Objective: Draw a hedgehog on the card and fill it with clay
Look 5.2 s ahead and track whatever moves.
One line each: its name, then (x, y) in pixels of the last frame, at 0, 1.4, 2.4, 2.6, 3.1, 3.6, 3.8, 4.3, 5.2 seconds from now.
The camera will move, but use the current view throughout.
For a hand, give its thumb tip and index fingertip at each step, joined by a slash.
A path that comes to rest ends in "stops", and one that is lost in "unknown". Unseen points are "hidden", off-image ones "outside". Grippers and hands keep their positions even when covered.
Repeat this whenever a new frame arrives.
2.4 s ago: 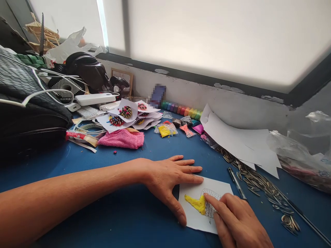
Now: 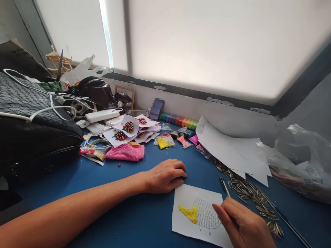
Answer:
yellow clay packet: (164, 142) (200, 164) (203, 176) (203, 178) (203, 178) (204, 181) (204, 181) (205, 180) (201, 182)
left hand: (182, 182)/(187, 180) (206, 166)/(213, 157) (207, 177)/(214, 171) (208, 179)/(215, 173) (210, 181)/(214, 173) (220, 182)/(217, 180) (221, 178)/(215, 177) (220, 179)/(214, 177) (216, 177)/(210, 180)
right hand: (215, 208)/(224, 226) (218, 167)/(213, 166) (213, 179)/(219, 184) (213, 179)/(213, 179) (217, 178)/(211, 176) (215, 178)/(215, 185) (216, 179)/(212, 183) (211, 181)/(213, 195) (212, 181)/(216, 196)

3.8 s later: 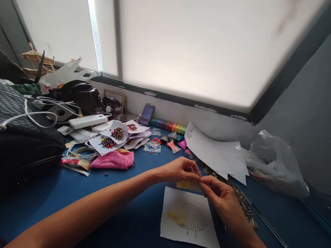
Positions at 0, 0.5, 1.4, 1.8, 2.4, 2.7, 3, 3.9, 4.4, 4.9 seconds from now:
yellow clay packet: (188, 185) (189, 183) (184, 185) (180, 174) (167, 165) (161, 160) stops
magenta clay packet: (183, 144) (183, 144) (183, 144) (183, 144) (183, 144) (183, 144) (183, 144) (184, 141) (180, 143) (176, 145)
left hand: (204, 180)/(199, 179) (203, 181)/(199, 180) (200, 180)/(195, 182) (191, 167)/(187, 165) (178, 162)/(179, 154) (188, 162)/(189, 154) (194, 168)/(194, 161) (189, 155)/(189, 148) (186, 153)/(185, 146) (180, 149)/(179, 143)
right hand: (199, 182)/(197, 186) (196, 184)/(198, 196) (197, 183)/(200, 198) (200, 181)/(200, 194) (199, 183)/(202, 195) (200, 184)/(203, 195) (201, 183)/(201, 194) (198, 187)/(199, 196) (197, 189)/(198, 197) (196, 190)/(197, 198)

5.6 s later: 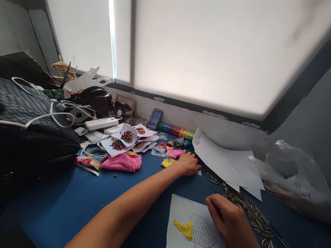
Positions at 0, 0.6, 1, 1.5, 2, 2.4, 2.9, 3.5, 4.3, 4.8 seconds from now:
magenta clay packet: (177, 153) (177, 153) (181, 151) (186, 149) (187, 154) (192, 169) (201, 191) (201, 181) (209, 191) (213, 194)
small clear bag with pink clay remnant: (199, 172) (187, 164) stops
right hand: (205, 202)/(207, 210) (207, 202)/(210, 212) (205, 203)/(206, 212) (206, 203)/(208, 212) (211, 199)/(212, 208) (213, 193)/(210, 198) (208, 199)/(204, 200) (209, 196)/(209, 205) (209, 193)/(205, 196) (208, 194)/(204, 196)

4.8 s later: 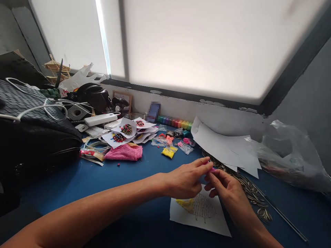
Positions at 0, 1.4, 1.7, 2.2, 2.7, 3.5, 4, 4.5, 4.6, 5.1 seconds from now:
magenta clay packet: (211, 171) (207, 173) (205, 173) (202, 167) (209, 168) (208, 167) (208, 166) (207, 164) (206, 163) (207, 167)
left hand: (198, 183)/(214, 166) (207, 183)/(204, 182) (205, 183)/(202, 182) (202, 174)/(200, 177) (205, 177)/(212, 165) (209, 174)/(203, 169) (215, 179)/(204, 169) (215, 177)/(202, 169) (214, 176)/(201, 169) (213, 180)/(209, 172)
right hand: (206, 171)/(203, 175) (206, 172)/(208, 189) (204, 173)/(208, 191) (198, 178)/(202, 179) (209, 171)/(213, 182) (208, 171)/(213, 176) (213, 167)/(214, 177) (213, 169)/(210, 172) stops

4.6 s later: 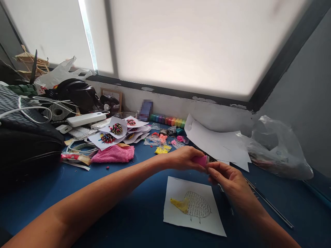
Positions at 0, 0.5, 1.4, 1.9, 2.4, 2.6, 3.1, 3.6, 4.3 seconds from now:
magenta clay packet: (201, 161) (201, 164) (205, 165) (206, 166) (204, 166) (203, 166) (206, 167) (208, 165) (205, 168)
left hand: (209, 173)/(196, 167) (207, 176)/(204, 169) (210, 173)/(205, 164) (207, 174)/(201, 173) (204, 174)/(199, 175) (207, 180)/(197, 172) (202, 172)/(200, 177) (205, 166)/(200, 170) (207, 182)/(210, 168)
right hand: (207, 166)/(204, 169) (206, 167)/(204, 171) (207, 163)/(209, 177) (205, 165)/(208, 181) (204, 168)/(204, 176) (203, 169)/(203, 177) (204, 168)/(205, 180) (210, 169)/(212, 181) (211, 167)/(214, 179)

